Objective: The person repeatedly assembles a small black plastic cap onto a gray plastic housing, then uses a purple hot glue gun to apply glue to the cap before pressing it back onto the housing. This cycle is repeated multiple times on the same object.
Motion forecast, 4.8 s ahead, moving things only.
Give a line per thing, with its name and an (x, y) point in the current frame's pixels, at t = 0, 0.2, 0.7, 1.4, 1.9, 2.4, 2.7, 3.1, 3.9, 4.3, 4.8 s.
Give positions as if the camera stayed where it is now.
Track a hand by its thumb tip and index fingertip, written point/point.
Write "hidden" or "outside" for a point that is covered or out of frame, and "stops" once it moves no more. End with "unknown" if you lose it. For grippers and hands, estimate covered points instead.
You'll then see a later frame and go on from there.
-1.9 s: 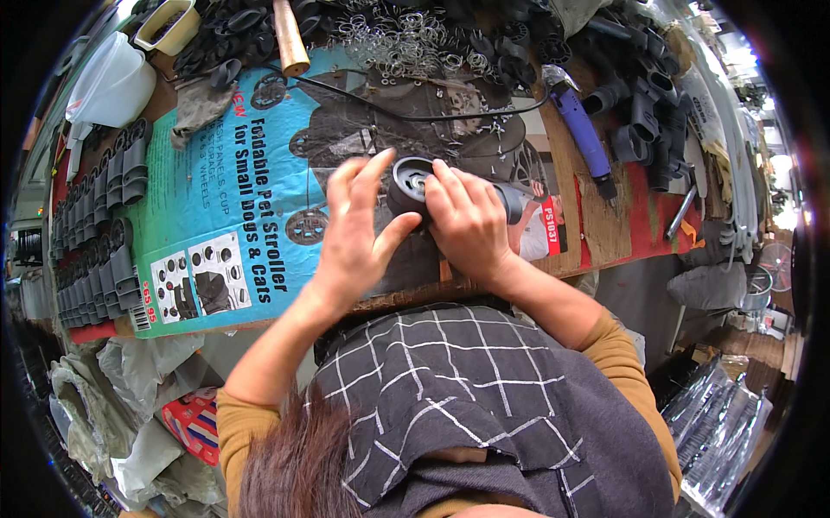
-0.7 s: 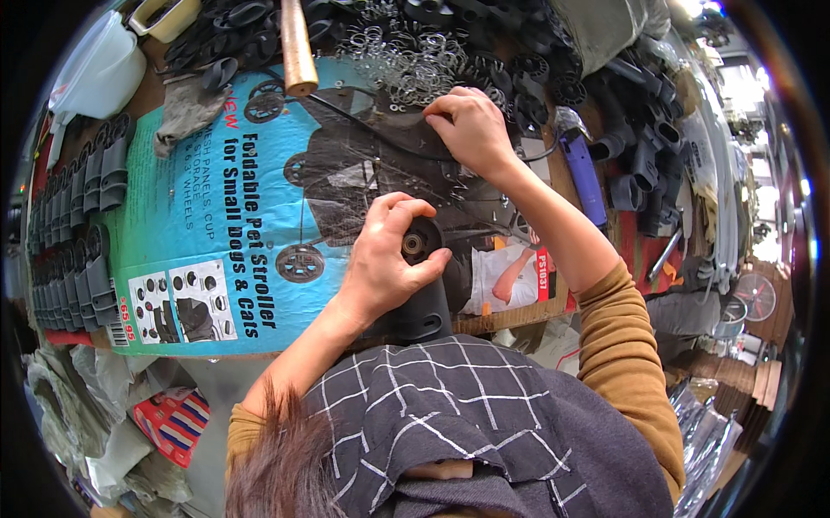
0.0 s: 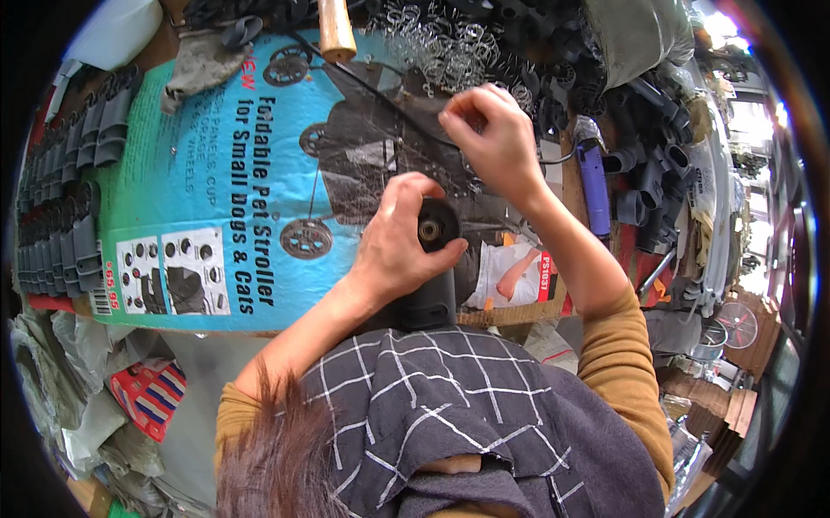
purple electric screwdriver: (594, 181) (594, 181) (594, 181) (594, 181) (591, 172) (617, 206) (671, 256) (653, 255) (614, 314) (610, 323) (608, 311)
gray plastic joint housing: (431, 265) (430, 269) (435, 264) (439, 272) (438, 276) (439, 277) (438, 278) (439, 281) (439, 284) (440, 278) (435, 285)
small silver screw: hidden hidden hidden (460, 224) (463, 224) (462, 223) (464, 223) (467, 225) (444, 228) (450, 232) hidden
left hand: (457, 243)/(438, 190) (452, 240)/(435, 188) (460, 240)/(437, 188) (458, 233)/(458, 213) (456, 230)/(456, 219) (456, 229)/(456, 217) (459, 230)/(461, 217) (459, 231)/(462, 220) (449, 239)/(450, 221) (456, 237)/(456, 190) (463, 241)/(459, 191)
right hand: (443, 125)/(452, 123) (444, 223)/(451, 218) (500, 149)/(502, 147) (466, 227)/(482, 195) (583, 190)/(603, 168) (577, 213)/(616, 186) (702, 294)/(676, 193) (697, 314)/(669, 189) (584, 398)/(630, 228) (563, 395)/(606, 225) (538, 376)/(552, 174)

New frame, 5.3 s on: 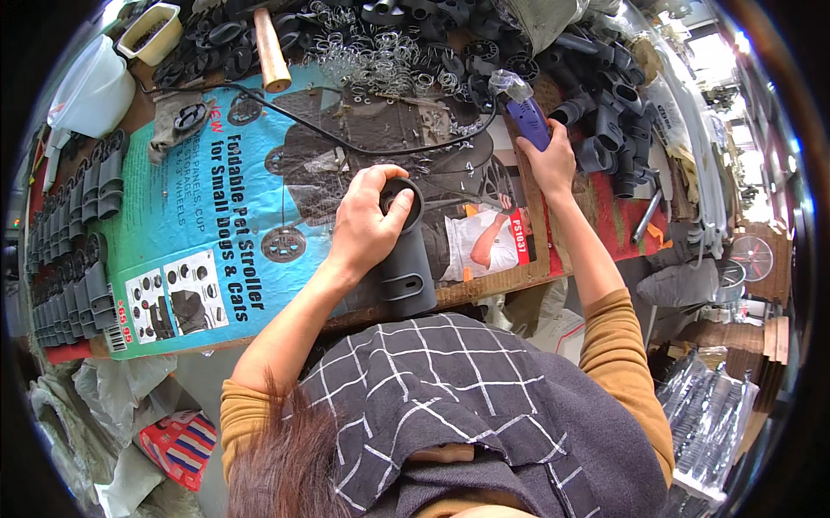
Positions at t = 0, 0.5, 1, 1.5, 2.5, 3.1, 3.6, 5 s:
gray plastic joint housing: (405, 250) (608, 77) hidden hidden hidden hidden hidden hidden
gray plastic joint housing: (112, 176) (112, 176) (105, 178) (349, 231) (394, 229) (388, 239) (388, 239) (406, 256)
black plastic cap with socket: hidden hidden hidden hidden (387, 10) (344, 43) (342, 90) (391, 202)
left hand: (407, 195)/(398, 173) (356, 125)/(331, 102) (115, 169)/(94, 170) (370, 242)/(315, 174) (402, 243)/(365, 184) (397, 153)/(373, 125) (317, 136)/(323, 120) (383, 229)/(367, 194)
right hand: (520, 133)/(550, 117) (622, 73)/(610, 74) (493, 138)/(495, 136) (429, 161)/(440, 157) (376, 25)/(402, 20) (371, 36)/(387, 22) (367, 89)/(363, 69) (404, 221)/(392, 190)

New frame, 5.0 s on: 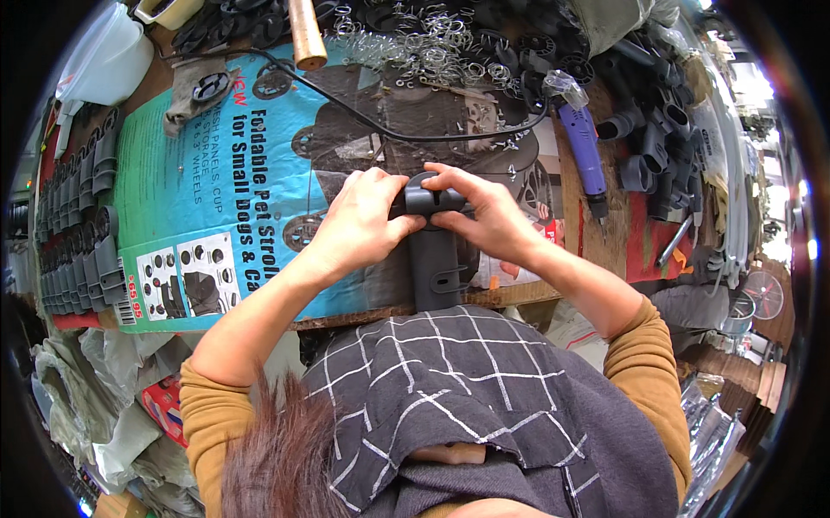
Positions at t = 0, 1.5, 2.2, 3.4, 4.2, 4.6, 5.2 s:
purple electric screwdriver: (582, 145) (582, 145) (582, 145) (582, 145) (582, 145) (582, 145) (613, 161)
gray plastic joint housing: (434, 256) (417, 258) (422, 253) (416, 256) (434, 244) (434, 249) (435, 253)
black plastic cap with socket: (425, 197) (421, 195) (408, 205) (407, 204) (426, 197) (423, 192) (424, 186)
left hand: (414, 225)/(400, 184) (432, 236)/(377, 163) (436, 221)/(415, 171) (432, 217)/(412, 170) (453, 207)/(432, 166) (445, 203)/(437, 189) (449, 203)/(440, 195)
right hand: (437, 219)/(428, 185) (429, 207)/(431, 184) (425, 188)/(419, 189) (415, 204)/(420, 200) (460, 136)/(470, 131) (452, 194)/(464, 190) (580, 164)/(607, 142)

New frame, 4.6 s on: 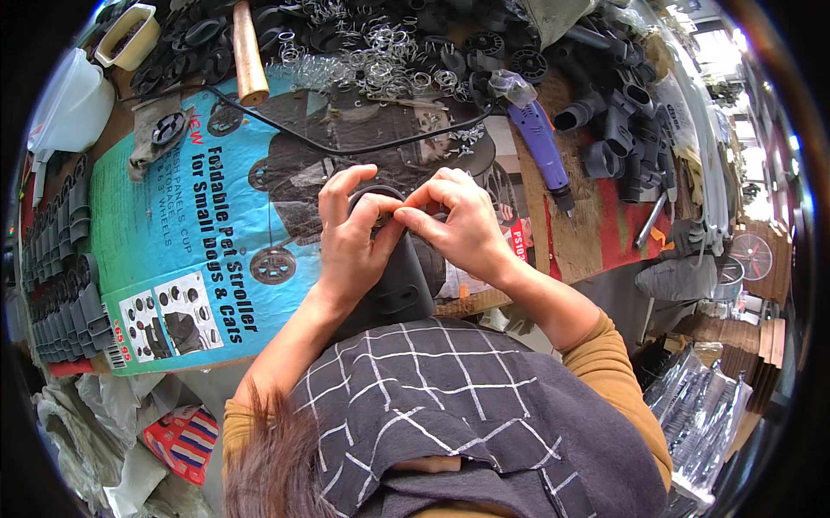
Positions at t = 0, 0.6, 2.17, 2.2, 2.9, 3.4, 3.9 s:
purple electric screwdriver: (539, 142) (569, 153) (536, 240) (532, 244) (474, 255) (557, 104) (535, 109)
gray plastic joint housing: (397, 265) (399, 269) (402, 274) (402, 274) (400, 271) (399, 265) (427, 196)
black plastic cap with socket: (380, 210) (381, 204) (394, 204) (393, 204) (397, 207) (387, 200) (392, 142)
left hand: (403, 218)/(394, 205) (407, 218)/(397, 211) (404, 225)/(394, 205) (404, 225)/(394, 203) (410, 219)/(393, 180) (401, 207)/(384, 178) (400, 134)/(389, 106)
right hand: (410, 209)/(422, 202) (533, 161)/(562, 134) (594, 356)/(510, 125) (589, 361)/(510, 132) (505, 376)/(412, 159) (531, 107)/(555, 94) (457, 157)/(472, 125)

